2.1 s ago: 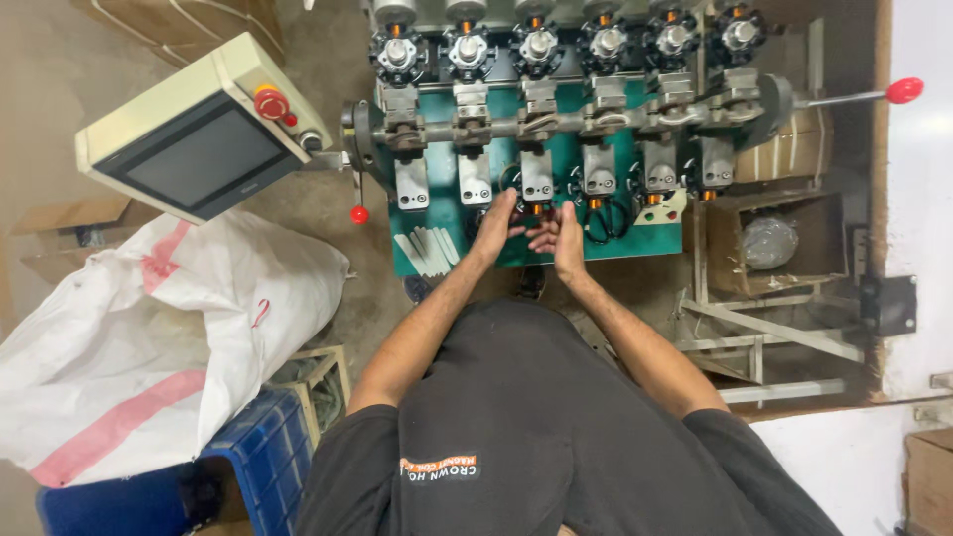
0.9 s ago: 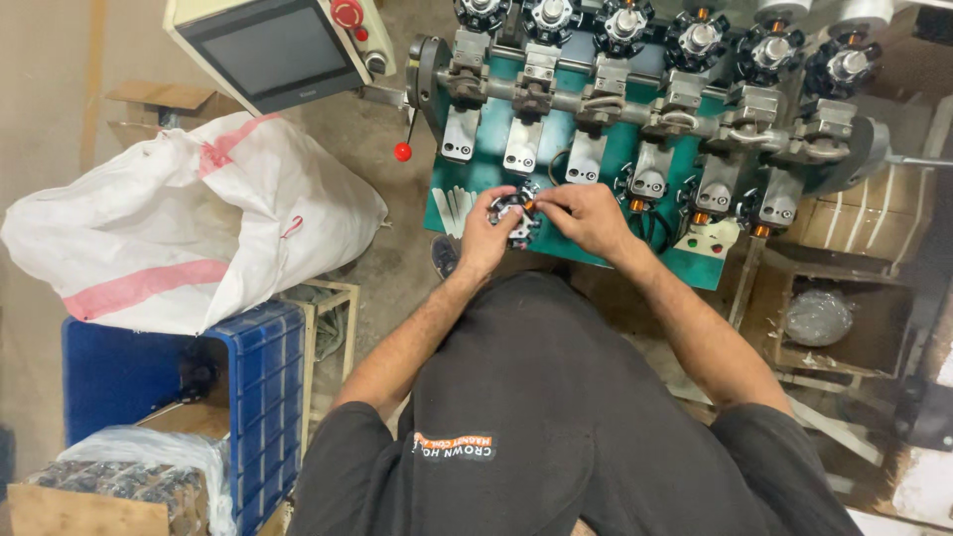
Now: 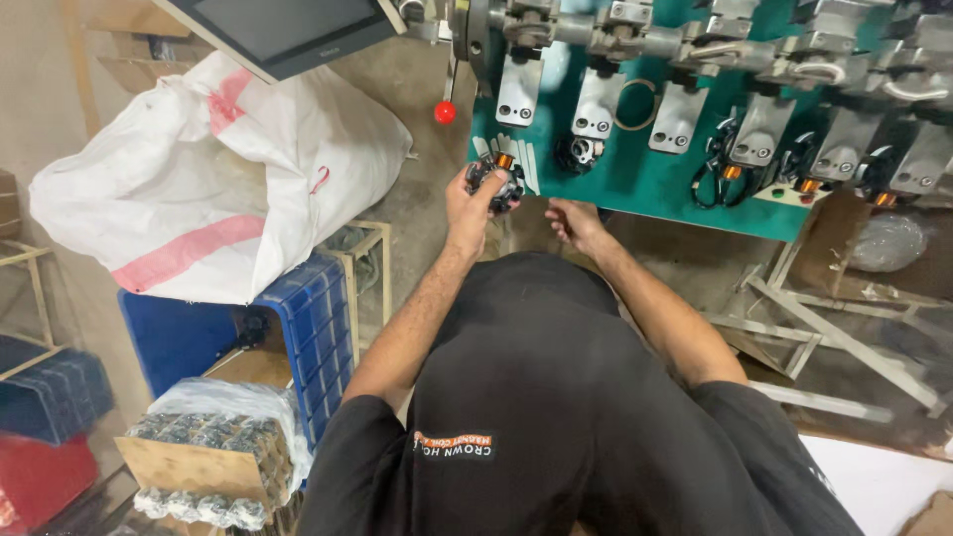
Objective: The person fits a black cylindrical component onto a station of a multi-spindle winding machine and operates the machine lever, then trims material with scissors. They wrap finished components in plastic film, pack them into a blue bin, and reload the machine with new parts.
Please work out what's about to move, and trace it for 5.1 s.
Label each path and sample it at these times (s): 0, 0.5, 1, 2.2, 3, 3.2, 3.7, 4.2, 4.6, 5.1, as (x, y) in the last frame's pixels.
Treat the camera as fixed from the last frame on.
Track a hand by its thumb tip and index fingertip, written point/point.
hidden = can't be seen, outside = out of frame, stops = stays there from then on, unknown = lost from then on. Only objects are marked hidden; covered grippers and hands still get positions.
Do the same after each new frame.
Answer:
black stator with copper coil: (496, 182) (493, 218) (554, 222) (608, 242) (600, 170) (644, 226) (842, 512) outside hidden hidden
black stator with copper coil: (579, 152) (579, 152) (579, 152) (579, 152) (604, 147) (648, 206) (854, 523) outside hidden hidden
black stator with copper coil: (728, 161) (728, 161) (728, 161) (728, 161) (728, 161) (728, 161) (727, 161) (754, 162) (765, 165) (669, 209)
white tape strip: hidden (524, 158) (572, 174) (603, 214) hidden hidden hidden hidden hidden hidden
left hand: (502, 175)/(503, 171) (512, 227)/(506, 189) (563, 199)/(547, 151) (577, 231)/(602, 163) (603, 144)/(585, 125) (624, 195)/(616, 177) (671, 100)/(683, 96) (704, 81)/(719, 74) (733, 80)/(738, 64) (646, 204)/(661, 165)
right hand: (547, 188)/(545, 196) (540, 169)/(539, 176) (614, 192)/(614, 199) (609, 234)/(621, 206) (600, 135)/(589, 155) (642, 187)/(621, 190) (838, 497)/(820, 493) (792, 306)/(785, 303) (768, 128)/(721, 131) (658, 157)/(652, 192)

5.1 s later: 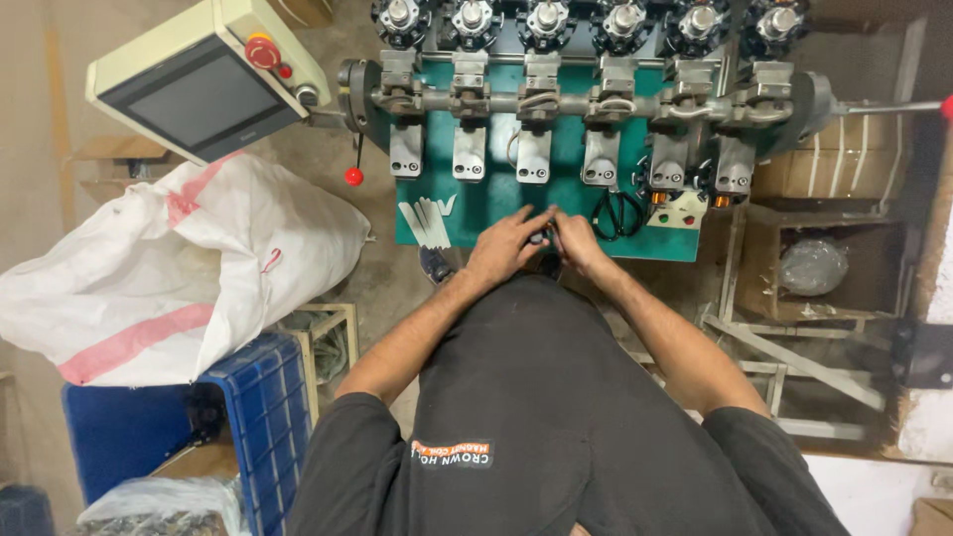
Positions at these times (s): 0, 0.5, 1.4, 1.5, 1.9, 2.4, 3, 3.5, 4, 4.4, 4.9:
black stator with copper coil: (542, 234) (502, 235) (474, 198) (471, 204) (396, 247) (415, 248) (470, 223) (488, 233) (510, 205) stops
black stator with copper coil: (658, 188) (658, 188) (658, 188) (658, 188) (658, 188) (658, 188) (658, 188) (658, 188) (658, 188) (659, 191) (579, 237)
white tape strip: (448, 204) (448, 204) (444, 216) (443, 217) (441, 223) (427, 236) (487, 207) hidden hidden hidden hidden
left hand: (545, 242)/(549, 208) (488, 204)/(508, 210) (480, 196)/(475, 182) (477, 198)/(470, 183) (403, 236)/(404, 233) (427, 252)/(411, 224) (482, 235)/(481, 199) (485, 218)/(487, 219) (604, 198)/(608, 199) (641, 134)/(643, 131) (567, 242)/(574, 223)
right hand: (550, 204)/(553, 234) (526, 211)/(523, 203) (491, 226)/(486, 216) (490, 238)/(489, 230) (453, 234)/(451, 245) (457, 241)/(467, 248) (504, 233)/(499, 205) (490, 225)/(499, 220) (680, 199)/(645, 210) (693, 156)/(652, 183) (591, 211)/(583, 218)

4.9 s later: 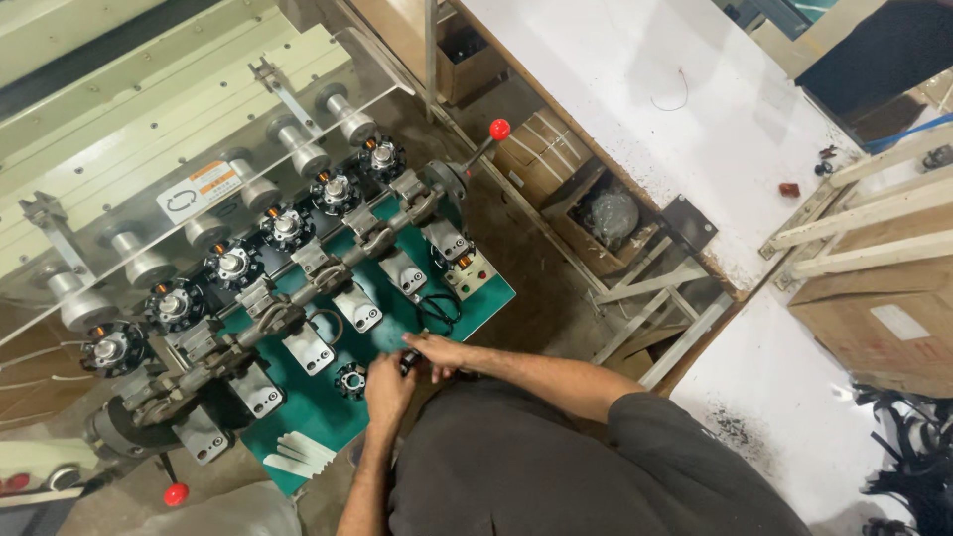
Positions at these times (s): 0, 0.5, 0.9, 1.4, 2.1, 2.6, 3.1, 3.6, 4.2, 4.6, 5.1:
black stator with copper coil: (408, 362) (350, 401) (292, 420) (263, 461) (255, 516) (251, 476) (328, 470) (350, 385) stops
white tape strip: hidden hidden hidden hidden (292, 473) (275, 440) (339, 455) hidden hidden hidden hidden
left hand: (412, 369)/(405, 351) (353, 386)/(348, 378) (288, 402)/(312, 389) (281, 446)/(284, 441) (297, 498)/(261, 489) (282, 464)/(273, 434) (339, 448)/(343, 426) (346, 369)/(344, 361) (490, 388)/(500, 361) outside outside
right hand: (402, 336)/(408, 342) (357, 368)/(352, 365) (308, 403)/(302, 398) (339, 436)/(348, 438) (305, 456)/(318, 453) (287, 425)/(289, 417) (347, 448)/(352, 434) (382, 365)/(378, 366) (495, 254)/(496, 250) (490, 249)/(485, 251) (491, 246)/(483, 251)

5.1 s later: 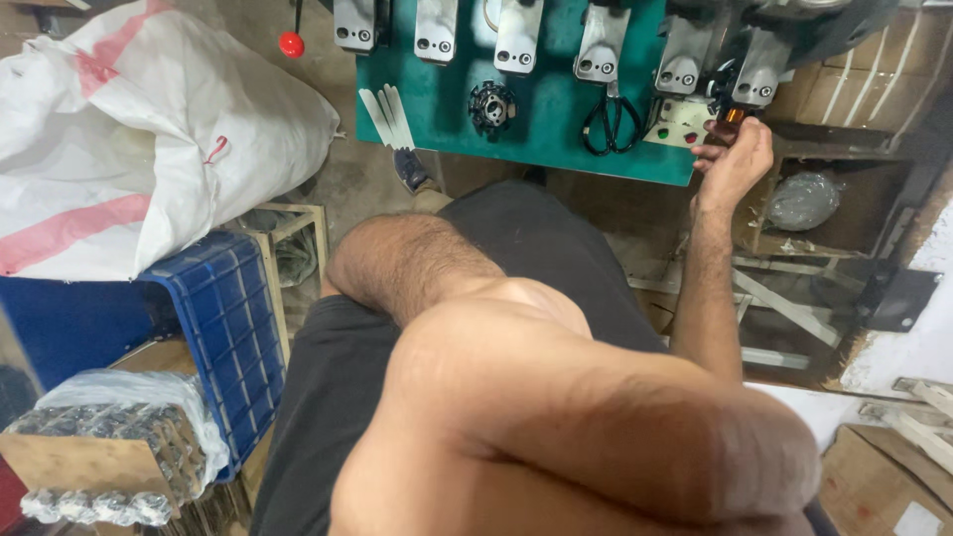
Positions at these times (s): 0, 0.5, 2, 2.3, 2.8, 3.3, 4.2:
right hand: (755, 122)/(737, 117) (755, 124)/(736, 119) (757, 123)/(736, 117) (756, 124)/(738, 116) (754, 122)/(734, 116) (754, 121)/(734, 115) (789, 76)/(740, 76)

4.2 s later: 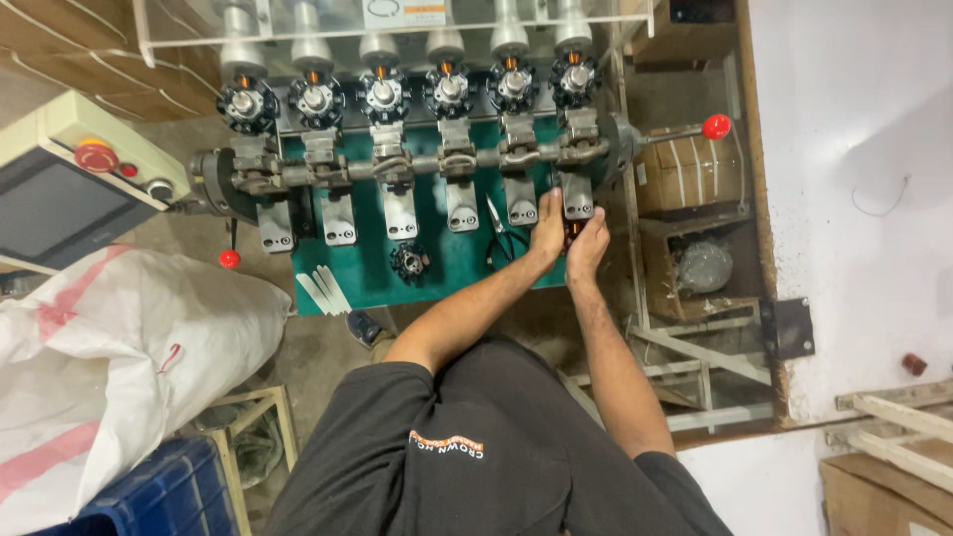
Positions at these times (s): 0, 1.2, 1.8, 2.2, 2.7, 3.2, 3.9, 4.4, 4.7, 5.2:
black stator with copper coil: (410, 265) (410, 265) (410, 265) (410, 265) (410, 265) (410, 265) (410, 265) (410, 265) (410, 265) (436, 269)
black stator with copper coil: (408, 259) (408, 259) (408, 259) (408, 259) (408, 259) (408, 259) (408, 259) (408, 259) (408, 259) (434, 266)
black stator with copper coil: (573, 223) (390, 298) (332, 276) (322, 247) (287, 303) (316, 333) (333, 279) (381, 332) (416, 266) (433, 265)
white tape strip: hidden hidden hidden hidden hidden (297, 293) (335, 273) (383, 327) hidden hidden
left hand: (554, 185)/(559, 189) (364, 275)/(393, 279) (297, 256)/(333, 260) (326, 247)/(313, 228) (277, 295)/(281, 288) (316, 351)/(294, 312) (338, 289)/(326, 261) (373, 324)/(397, 298) (422, 260)/(411, 239) (441, 266)/(427, 251)
right hand: (605, 199)/(576, 205) (376, 258)/(376, 254) (380, 269)/(366, 263) (336, 271)/(330, 264) (355, 315)/(357, 322) (330, 293)/(331, 301) (353, 279)/(346, 261) (383, 334)/(386, 318) (436, 275)/(442, 268) (447, 252)/(446, 266)

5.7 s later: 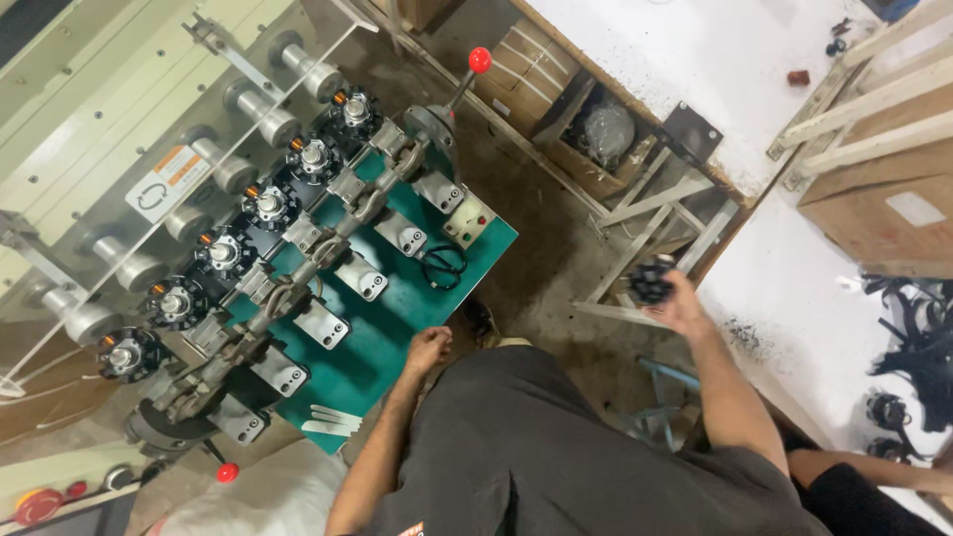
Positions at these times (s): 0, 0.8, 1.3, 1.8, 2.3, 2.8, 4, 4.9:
left hand: (453, 323)/(456, 323) (370, 394)/(373, 391) outside outside outside outside outside outside
right hand: (660, 264)/(638, 270) (557, 220)/(555, 224) (359, 433)/(364, 429) outside outside outside outside outside

